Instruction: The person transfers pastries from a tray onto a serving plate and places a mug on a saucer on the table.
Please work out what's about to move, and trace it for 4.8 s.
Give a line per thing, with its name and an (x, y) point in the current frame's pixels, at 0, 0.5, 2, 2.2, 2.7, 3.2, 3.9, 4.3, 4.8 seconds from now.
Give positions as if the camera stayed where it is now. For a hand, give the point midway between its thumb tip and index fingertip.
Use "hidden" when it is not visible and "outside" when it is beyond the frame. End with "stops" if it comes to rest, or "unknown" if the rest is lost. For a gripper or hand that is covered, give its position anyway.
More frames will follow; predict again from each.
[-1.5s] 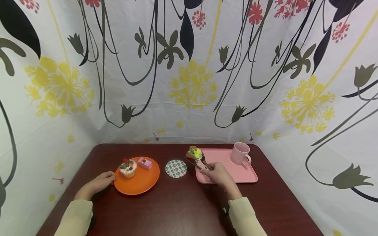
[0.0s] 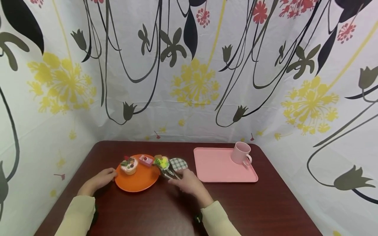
green and yellow fruit-topped pastry: (162, 163) (154, 168) (145, 170) stops
metal serving tongs: (174, 176) (165, 181) (156, 181) (156, 181) (159, 183) (163, 185) (177, 188) (190, 187) (211, 187)
right hand: (174, 179) (166, 185) (159, 186) (159, 187) (162, 187) (166, 188) (176, 189) (190, 188) (210, 188)

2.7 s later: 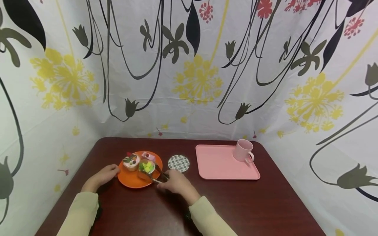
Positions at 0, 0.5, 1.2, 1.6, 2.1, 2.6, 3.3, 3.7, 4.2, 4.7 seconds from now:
metal serving tongs: (161, 180) (165, 182) (179, 185) (191, 184) (213, 185) (232, 186) (249, 190) (255, 193) stops
right hand: (164, 184) (168, 185) (178, 186) (192, 185) (212, 185) (232, 186) (248, 190) (255, 192) stops

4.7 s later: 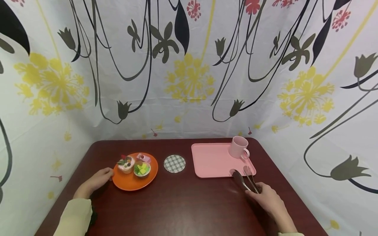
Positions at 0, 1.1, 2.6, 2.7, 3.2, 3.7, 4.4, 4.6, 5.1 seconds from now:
metal serving tongs: (252, 188) (254, 195) (254, 199) stops
left hand: (117, 174) (116, 175) (132, 157) (140, 157) (174, 169) (180, 172) (176, 169) stops
right hand: (253, 188) (253, 191) (260, 162) (258, 160) (253, 153) (252, 151) (250, 152) (250, 151) (246, 152)

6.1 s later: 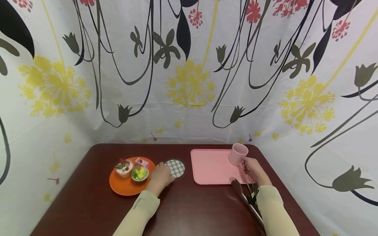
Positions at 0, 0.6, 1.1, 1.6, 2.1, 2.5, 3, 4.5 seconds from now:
pink mug: (238, 154) (238, 155) (236, 151) (232, 148) (225, 148) (218, 149) (205, 149) (177, 159)
right hand: (246, 160) (246, 161) (246, 157) (243, 155) (236, 155) (230, 155) (217, 155) (189, 165)

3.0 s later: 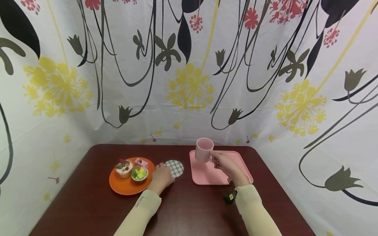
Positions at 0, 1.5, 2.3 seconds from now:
pink mug: (204, 149) (176, 159) hidden
right hand: (216, 156) (188, 165) unknown

